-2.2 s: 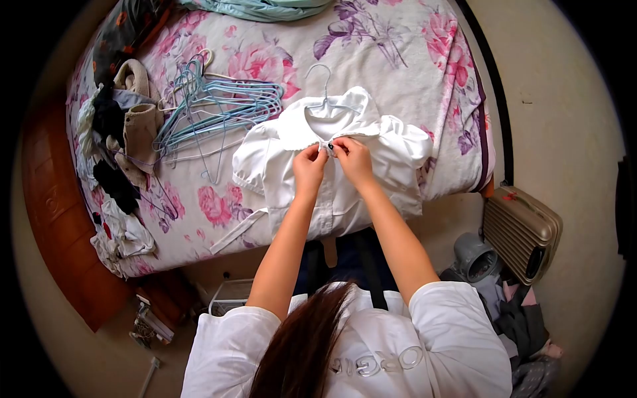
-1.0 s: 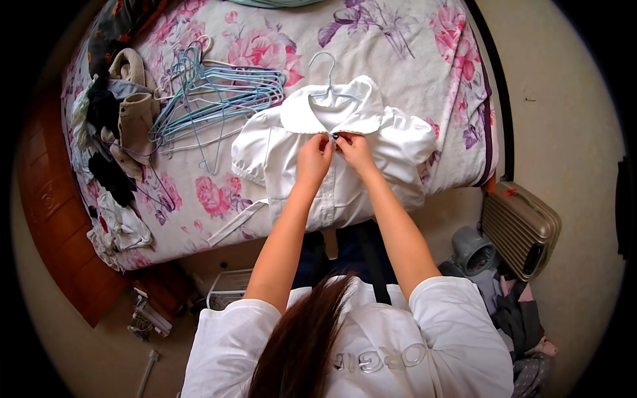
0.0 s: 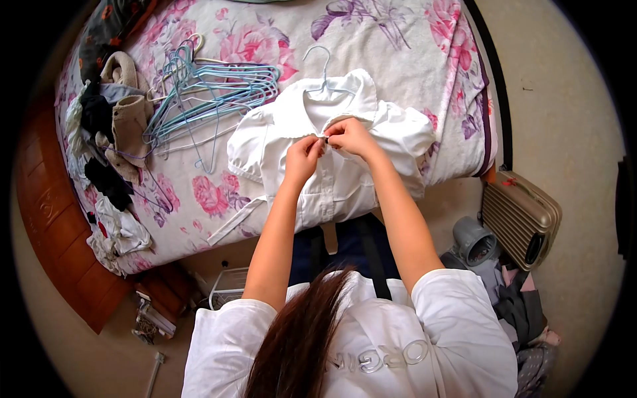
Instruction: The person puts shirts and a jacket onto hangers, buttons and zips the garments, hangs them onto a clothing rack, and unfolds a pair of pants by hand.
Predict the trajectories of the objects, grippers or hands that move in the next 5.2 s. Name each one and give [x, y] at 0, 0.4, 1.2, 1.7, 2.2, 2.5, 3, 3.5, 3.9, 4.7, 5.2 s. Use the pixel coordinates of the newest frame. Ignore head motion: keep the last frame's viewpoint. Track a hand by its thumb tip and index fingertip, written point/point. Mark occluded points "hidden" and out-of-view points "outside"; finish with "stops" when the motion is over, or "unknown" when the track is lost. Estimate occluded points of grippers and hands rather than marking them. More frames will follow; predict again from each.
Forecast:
left hand: [320, 141]/[324, 145] [324, 136]/[325, 138] [335, 147]/[321, 141] [327, 151]/[323, 148] [324, 149]/[322, 146] [326, 152]/[328, 154] [335, 159]/[334, 155] [336, 162]/[333, 157] [336, 163]/[336, 158] [334, 157]/[330, 157] [329, 156]/[322, 155]
right hand: [329, 139]/[326, 137] [333, 130]/[331, 129] [349, 152]/[351, 145] [345, 153]/[350, 149] [345, 153]/[348, 148] [346, 152]/[347, 150] [346, 157]/[344, 155] [345, 157]/[342, 155] [338, 156]/[335, 155] [340, 156]/[338, 150] [355, 152]/[357, 147]

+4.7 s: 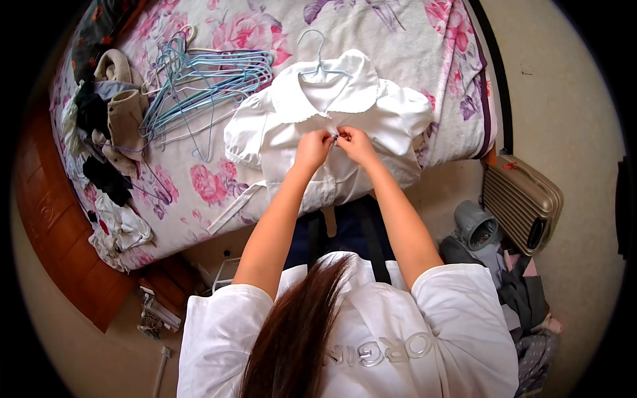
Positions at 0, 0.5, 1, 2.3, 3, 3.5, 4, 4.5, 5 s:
left hand: [331, 139]/[326, 139] [326, 138]/[319, 138] [340, 158]/[328, 158] [338, 169]/[339, 166] [337, 169]/[333, 170] [329, 166]/[323, 166] [340, 180]/[329, 174] [334, 181]/[329, 174] [328, 180]/[325, 175]
right hand: [337, 138]/[335, 132] [352, 133]/[353, 128] [352, 156]/[354, 151] [346, 166]/[343, 164] [344, 166]/[341, 165] [355, 161]/[357, 157] [352, 177]/[354, 169] [351, 171]/[353, 170] [350, 178]/[350, 178]

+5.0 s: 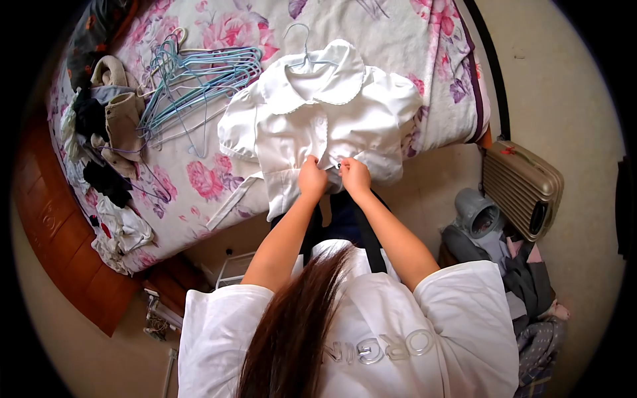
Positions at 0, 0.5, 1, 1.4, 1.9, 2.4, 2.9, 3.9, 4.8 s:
left hand: [321, 168]/[317, 163] [320, 176]/[322, 172] [322, 181]/[323, 173] [319, 181]/[317, 174] [324, 181]/[320, 179] [320, 172]/[321, 176] [320, 169]/[321, 173] [333, 176]/[318, 172] [315, 170]/[309, 169]
right hand: [342, 165]/[343, 165] [330, 172]/[330, 171] [329, 178]/[330, 176] [324, 180]/[326, 178] [329, 176]/[329, 175] [328, 169]/[328, 166] [330, 166]/[329, 163] [346, 154]/[345, 153] [337, 174]/[334, 165]

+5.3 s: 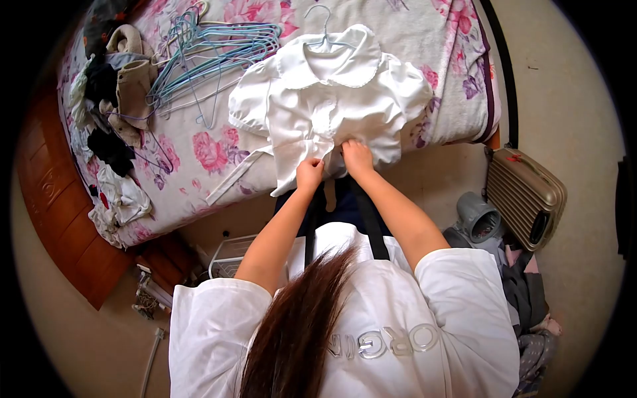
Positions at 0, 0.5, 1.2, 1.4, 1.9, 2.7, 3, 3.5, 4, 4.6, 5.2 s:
left hand: [321, 162]/[321, 163] [330, 159]/[334, 164] [333, 164]/[336, 164] [333, 168]/[335, 163] [334, 168]/[329, 167] [330, 157]/[332, 161] [317, 134]/[319, 140] [317, 124]/[317, 131] [322, 147]/[318, 143] [319, 133]/[318, 132] [318, 143]/[311, 136]
right hand: [344, 151]/[345, 148] [347, 162]/[348, 161] [342, 161]/[342, 161] [340, 162]/[340, 162] [337, 163]/[335, 166] [339, 156]/[338, 150] [351, 155]/[351, 142] [333, 145]/[334, 127] [337, 146]/[330, 135] [336, 152]/[343, 133] [340, 135]/[334, 128]

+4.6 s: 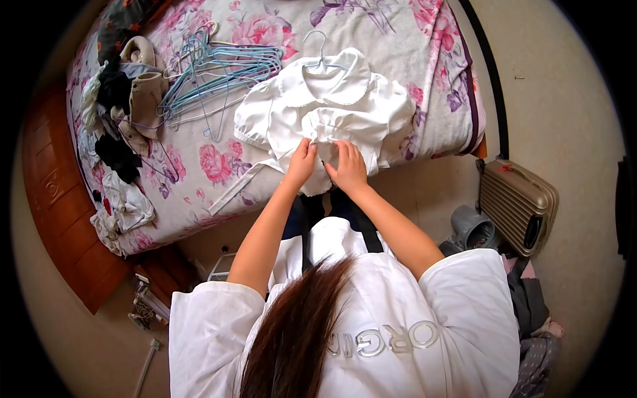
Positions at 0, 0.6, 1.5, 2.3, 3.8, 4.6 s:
left hand: [315, 145]/[314, 145] [314, 153]/[308, 146] [321, 142]/[323, 142] [317, 143]/[323, 144] [316, 166]/[316, 160] [320, 172]/[317, 163]
right hand: [330, 161]/[336, 144] [334, 147]/[329, 141] [336, 155]/[337, 146] [330, 159]/[331, 155] [328, 168]/[329, 166] [325, 168]/[325, 171]

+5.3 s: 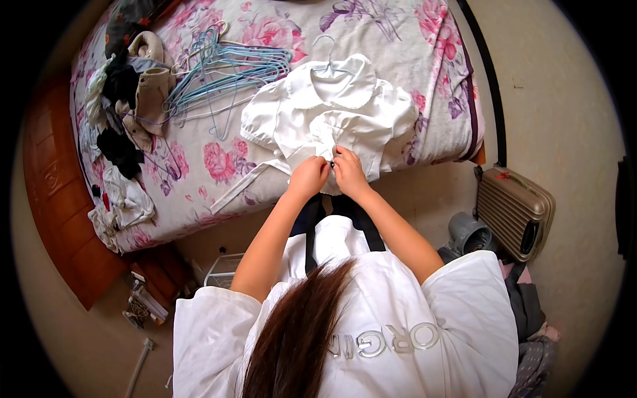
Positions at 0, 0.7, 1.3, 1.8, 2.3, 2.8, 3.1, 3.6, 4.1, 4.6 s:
white short-sleeved blouse: [329, 121] [329, 122] [327, 120] [314, 148] [292, 257] hidden outside [523, 119] outside [168, 320]
light blue wire hanger: [329, 67] [329, 67] [331, 67] [331, 107] [378, 254] hidden hidden hidden hidden hidden
left hand: [328, 167]/[324, 168] [321, 193]/[316, 188] [295, 143]/[293, 138] [291, 134]/[289, 109] [142, 191]/[121, 184] [177, 144]/[108, 141] [222, 88]/[245, 81] [268, 128]/[267, 128] unknown
right hand: [335, 166]/[335, 162] [352, 147]/[356, 131] [346, 75]/[344, 69] [363, 113]/[361, 107] [474, 221]/[498, 209] unknown

